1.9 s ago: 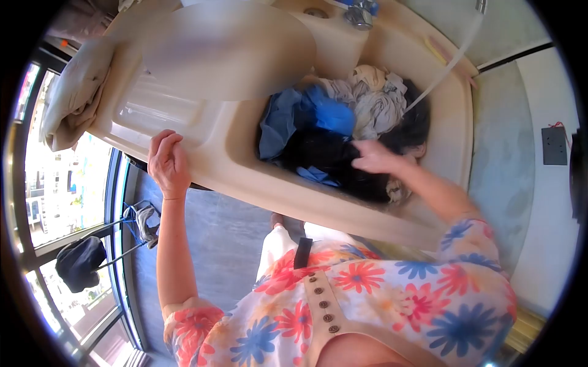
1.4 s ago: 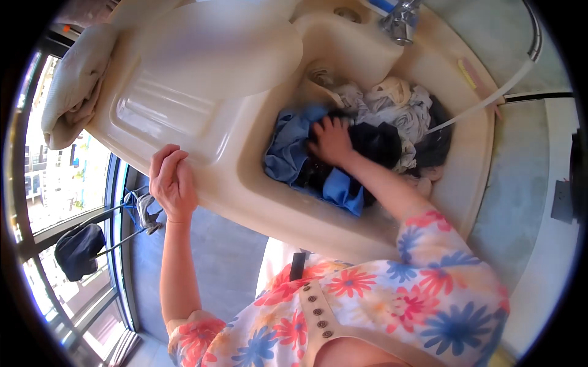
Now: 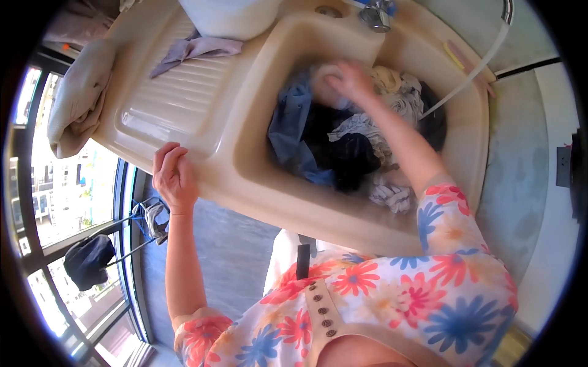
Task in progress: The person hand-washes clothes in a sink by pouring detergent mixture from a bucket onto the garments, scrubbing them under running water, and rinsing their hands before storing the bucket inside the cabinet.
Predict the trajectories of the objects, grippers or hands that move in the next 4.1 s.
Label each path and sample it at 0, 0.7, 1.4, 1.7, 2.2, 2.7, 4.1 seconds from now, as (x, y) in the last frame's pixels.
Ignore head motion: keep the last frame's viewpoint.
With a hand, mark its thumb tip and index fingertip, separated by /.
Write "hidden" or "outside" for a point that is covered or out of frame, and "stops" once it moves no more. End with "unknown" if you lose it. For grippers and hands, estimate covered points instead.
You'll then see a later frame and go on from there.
pile of wet clothes: (356, 133) (356, 137) (354, 136) (362, 144) (362, 140) (379, 134) (400, 161)
left hand: (180, 158)/(185, 152) (180, 156)/(185, 151) (181, 154)/(185, 150) (179, 158)/(184, 153) (183, 159)/(188, 156) (385, 162)/(403, 130) (386, 141)/(402, 119)
right hand: (325, 79)/(334, 64) (348, 153)/(348, 138) (383, 97)/(385, 95) (403, 142)/(401, 146) (420, 138)/(419, 134) (394, 156)/(407, 131) (426, 175)/(427, 170)

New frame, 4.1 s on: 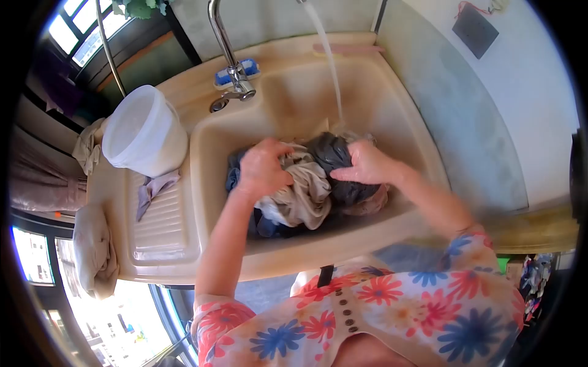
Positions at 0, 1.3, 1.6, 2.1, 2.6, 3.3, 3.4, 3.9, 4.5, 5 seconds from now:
pile of wet clothes: (308, 182) (314, 165) (310, 170) (310, 172) (324, 165) (310, 169) (308, 171) (304, 170) (321, 169) (315, 165)
left hand: (286, 178)/(289, 153) (306, 162)/(310, 144) (313, 184)/(300, 155) (305, 166)/(296, 160) (344, 123)/(333, 97) (315, 148)/(316, 129) (317, 155)/(314, 134) (283, 195)/(272, 181) (290, 183)/(284, 163) (315, 186)/(311, 155)
right hand: (335, 175)/(341, 169) (344, 122)/(345, 119) (318, 164)/(318, 140) (326, 149)/(332, 145) (377, 118)/(375, 114) (341, 140)/(343, 131) (339, 138)/(342, 132) (303, 164)/(301, 149) (351, 153)/(356, 162) (328, 155)/(324, 146)

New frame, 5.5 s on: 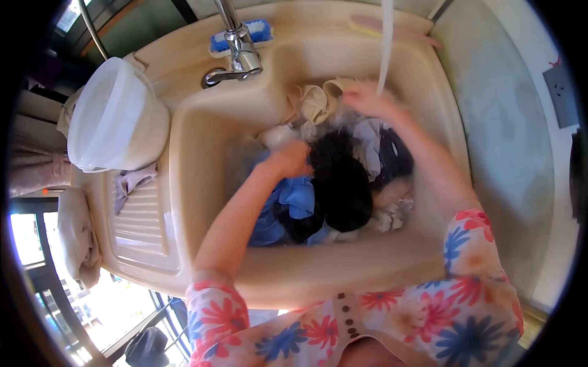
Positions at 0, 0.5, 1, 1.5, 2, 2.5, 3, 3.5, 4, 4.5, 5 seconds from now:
pile of wet clothes: (326, 167) (321, 187) (312, 191) (318, 180) (316, 186) (315, 196) (304, 187) (303, 180) stops
left hand: (310, 171)/(307, 159) (313, 153)/(306, 149) (304, 208)/(302, 192) (311, 162)/(303, 153) (345, 145)/(344, 129) (344, 224)/(343, 206) (340, 170)/(330, 159) (335, 140)/(327, 130) (362, 105)/(375, 105) (345, 82)/(357, 79) (416, 113)/(420, 120)
right hand: (342, 105)/(342, 97) (348, 140)/(350, 136) (329, 202)/(332, 191) (357, 131)/(357, 123) (362, 130)/(361, 125) (369, 212)/(366, 197) (347, 163)/(347, 153) (379, 108)/(376, 111) (356, 87)/(350, 88) (386, 82)/(361, 77) (384, 58)/(365, 58)

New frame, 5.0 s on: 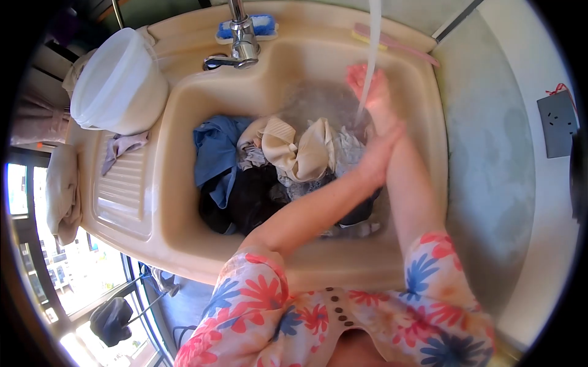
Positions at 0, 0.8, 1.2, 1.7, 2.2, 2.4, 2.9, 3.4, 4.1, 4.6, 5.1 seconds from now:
left hand: (398, 123)/(403, 132) (363, 85)/(390, 91) (377, 102)/(380, 98) (306, 104)/(303, 98) (215, 42)/(215, 54) (219, 50)/(219, 57) (342, 255)/(365, 252) (245, 217)/(241, 191) (172, 181)/(169, 164) (173, 178)/(173, 167) (160, 169)/(164, 161)
right hand: (380, 69)/(362, 66) (376, 86)/(367, 87) (383, 97)/(377, 96) (357, 117)/(350, 122) (343, 143)/(338, 144) (338, 137)/(332, 136) (242, 169)/(242, 164) (241, 192)/(239, 178) (304, 216)/(306, 205) (292, 223)/(293, 213) (308, 227)/(308, 217)

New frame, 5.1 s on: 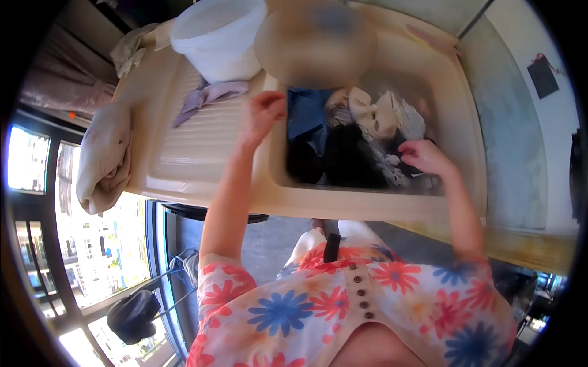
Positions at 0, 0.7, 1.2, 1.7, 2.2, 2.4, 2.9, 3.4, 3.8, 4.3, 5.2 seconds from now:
white plastic bucket: (219, 39) (219, 39) (221, 34) (202, 47) (120, 191) (186, 286) (283, 285) (305, 273) (348, 241) (369, 193) (370, 184)
white cabinet door: hidden hidden hidden hidden (387, 220) (387, 220) (387, 220) (382, 226) (399, 238) (408, 236) (403, 233)
left hand: (282, 101)/(285, 97) (170, 30)/(173, 46) (182, 40)/(180, 56) (167, 78)/(174, 81) (124, 274)/(112, 253) (191, 338)/(178, 322) (277, 310)/(275, 307) (293, 292)/(291, 290) (339, 256)/(336, 256) (367, 207)/(363, 206) (348, 232)/(344, 225)
right hand: (404, 157)/(401, 152) (433, 187)/(431, 182) (432, 183)/(429, 181) (433, 182)/(430, 182) (432, 186)/(428, 184) (437, 189)/(432, 186) (369, 225)/(368, 216) (363, 244)/(363, 240) (389, 272)/(390, 271) (409, 277)/(408, 273) (418, 271)/(418, 267)

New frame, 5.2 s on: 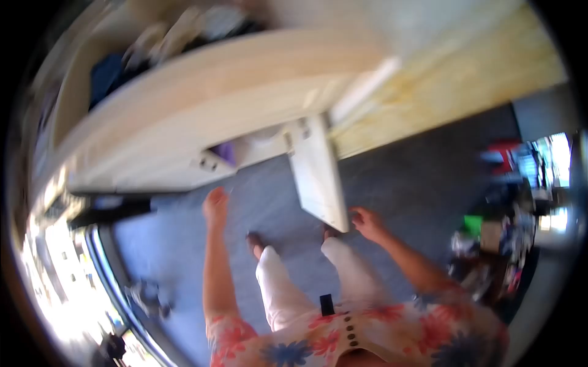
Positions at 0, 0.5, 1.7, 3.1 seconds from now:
white cabinet door: (179, 174) (187, 175) (168, 210) (144, 212)
left hand: (223, 195)/(219, 188) (209, 167)/(211, 158) (201, 253)/(202, 249) (155, 235)/(149, 235)
right hand: (352, 217)/(348, 211) (373, 264)/(370, 259) (355, 247)/(352, 246) (225, 186)/(225, 186)

